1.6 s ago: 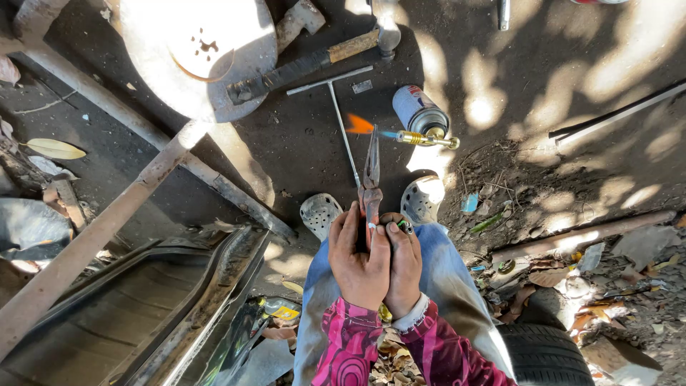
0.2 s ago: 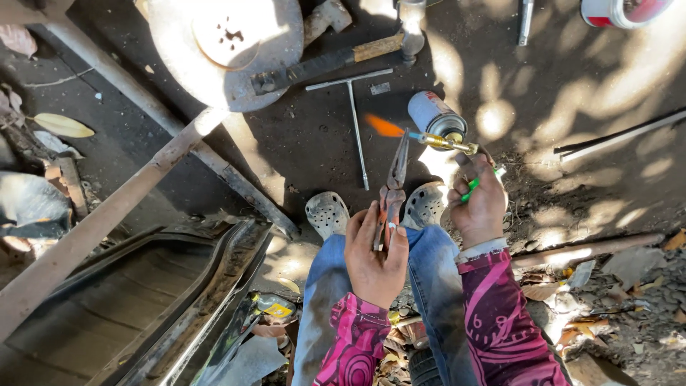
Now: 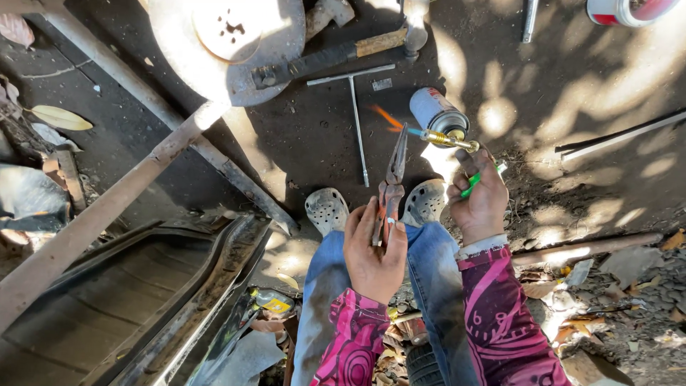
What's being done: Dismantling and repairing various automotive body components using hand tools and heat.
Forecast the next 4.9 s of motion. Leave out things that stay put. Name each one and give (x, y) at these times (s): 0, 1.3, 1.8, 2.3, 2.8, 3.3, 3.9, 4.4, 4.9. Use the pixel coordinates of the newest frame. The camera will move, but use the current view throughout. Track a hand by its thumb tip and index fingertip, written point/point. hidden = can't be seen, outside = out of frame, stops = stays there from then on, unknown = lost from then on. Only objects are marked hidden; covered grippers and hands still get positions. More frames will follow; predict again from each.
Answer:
red-handled long-nose pliers: (391, 196) (409, 379) outside outside outside hidden hidden hidden hidden
green lighter: (472, 184) (540, 282) outside outside outside hidden hidden hidden hidden
left hand: (398, 225)/(374, 198) outside/(391, 383) outside outside unknown
right hand: (486, 153)/(479, 148) (523, 275)/(509, 263) outside outside outside unknown

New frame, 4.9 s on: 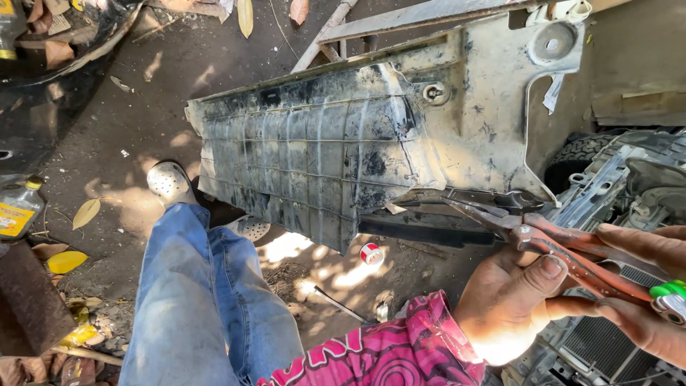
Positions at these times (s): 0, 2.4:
left hand: (553, 259)/(574, 241) (546, 287)/(569, 278)
right hand: (603, 304)/(618, 220) (550, 260)/(617, 289)

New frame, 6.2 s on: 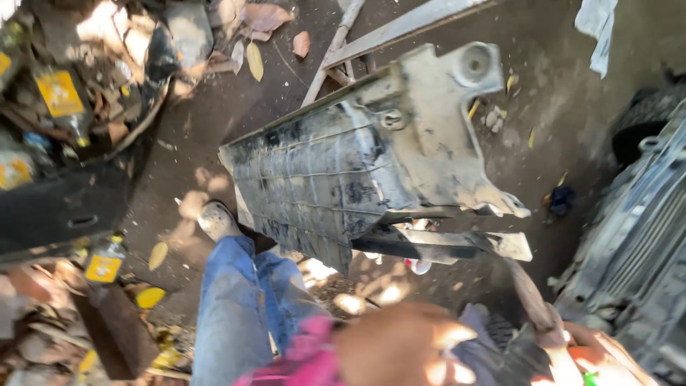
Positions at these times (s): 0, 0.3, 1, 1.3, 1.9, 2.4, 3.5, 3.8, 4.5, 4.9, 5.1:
red-handled long-nose pliers: hidden (444, 348) (358, 317) (370, 303) (376, 288) (376, 277) (383, 277) (384, 280) (379, 274) (377, 277) (378, 279)
green lighter: hidden outside (374, 369) (379, 363) (376, 346) (372, 335) stops
dusty ribbed plastic car panel: (364, 172) (364, 172) (373, 202) (373, 199) (374, 186) stops
left hand: (458, 362)/(471, 339) (428, 235)/(451, 187) (443, 223)/(466, 187) (439, 224)/(470, 189) (431, 208)/(467, 182) (431, 205)/(464, 182) (433, 206)/(468, 186) (436, 208)/(472, 187) (433, 207)/(466, 185) (429, 205)/(460, 179) (429, 206)/(460, 178)

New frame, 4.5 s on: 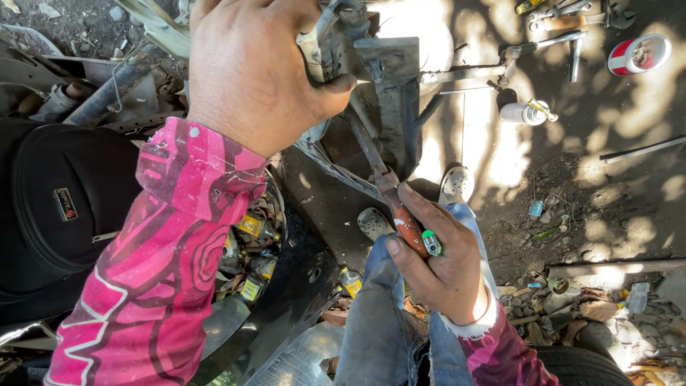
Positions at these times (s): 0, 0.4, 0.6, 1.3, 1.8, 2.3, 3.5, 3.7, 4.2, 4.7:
red-handled long-nose pliers: (388, 186) (388, 190) (393, 191) (389, 185) (392, 187) (466, 282) (446, 275) (448, 272) (462, 238) (453, 234)
green lighter: (432, 242) (431, 247) (436, 248) (430, 243) (437, 244) (491, 310) (457, 287) (459, 288) (465, 256) (457, 252)
dusty ribbed plastic car panel: (362, 96) (363, 98) (363, 95) (367, 94) (367, 94) (364, 102) (355, 104) (352, 110) (319, 124) (349, 107)
left hand: (341, 83)/(310, 34) (340, 85)/(310, 33) (339, 85)/(309, 33) (337, 79)/(311, 34) (336, 82)/(310, 36) (326, 84)/(302, 34) (317, 83)/(289, 30) (300, 89)/(276, 48) (270, 115)/(271, 98) (315, 91)/(280, 45)
right hand: (393, 242)/(409, 190) (392, 245)/(406, 191) (398, 243)/(412, 192) (394, 240)/(406, 187) (400, 241)/(411, 189) (462, 313)/(470, 283) (443, 286)/(454, 281) (443, 284)/(453, 281) (453, 251)/(461, 257) (442, 247)/(453, 254)

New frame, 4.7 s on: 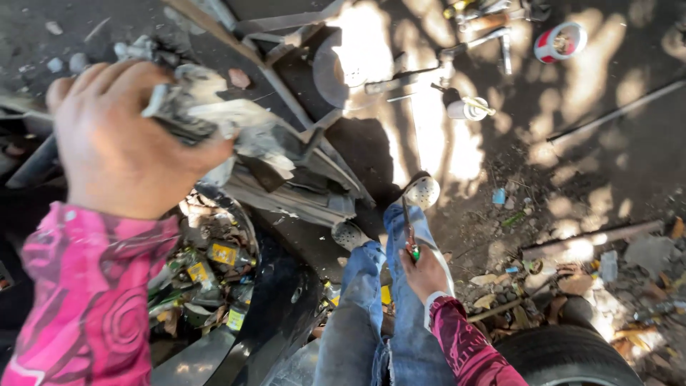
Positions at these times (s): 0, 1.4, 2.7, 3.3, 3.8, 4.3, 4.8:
red-handled long-nose pliers: (411, 237) (397, 232) (402, 220) (396, 219) (398, 222) (399, 223) (275, 176)
green lighter: (416, 254) (406, 247) (424, 236) (420, 233) (421, 236) (424, 236) (312, 197)
dusty ribbed plastic car panel: (252, 145) (239, 139) (223, 367) (248, 360) (262, 361) (263, 361) outside
left hand: (215, 135)/(166, 100) (215, 129)/(166, 95) outside outside outside outside outside
right hand: (401, 251)/(414, 256) (391, 246)/(407, 251) (404, 235)/(419, 234) (400, 233)/(416, 232) (401, 235)/(423, 225) (403, 235)/(422, 231) (301, 201)/(302, 186)

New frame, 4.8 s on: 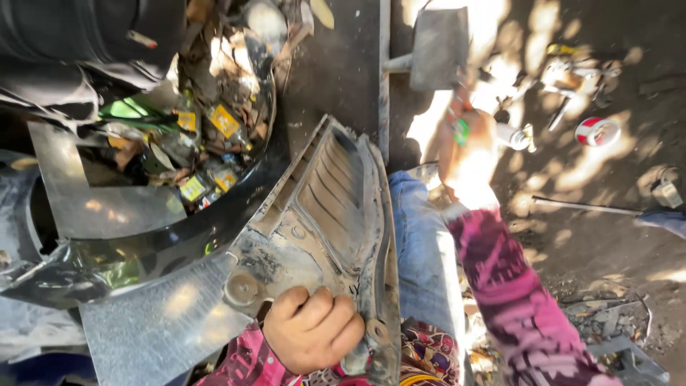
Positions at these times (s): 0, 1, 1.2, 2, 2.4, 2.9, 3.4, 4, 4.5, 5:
red-handled long-nose pliers: (461, 94) (445, 82) stops
green lighter: (461, 132) (412, 320) (383, 319) (368, 321) (363, 315) (362, 313) (358, 306) (370, 309) stops
dusty ribbed plastic car panel: (327, 236) (316, 255) (317, 254) (310, 255) (306, 259) (313, 257) (316, 258) (326, 262) (321, 255) (327, 255)
left hand: (348, 329)/(352, 315) (329, 352)/(333, 342) (329, 352)/(333, 341) (326, 363)/(328, 349) (326, 365)/(326, 352) (323, 365)/(326, 355) (328, 365)/(330, 356) (327, 352)/(332, 363) (316, 321)/(291, 292) (337, 325)/(327, 300)
right hand: (447, 128)/(460, 118) (395, 321)/(381, 297) (381, 324)/(358, 299) (369, 327)/(348, 304) (364, 318)/(335, 290) (365, 320)/(341, 298) (361, 315)/(339, 295) (357, 318)/(351, 298) (352, 317)/(350, 297) (350, 314)/(351, 296)

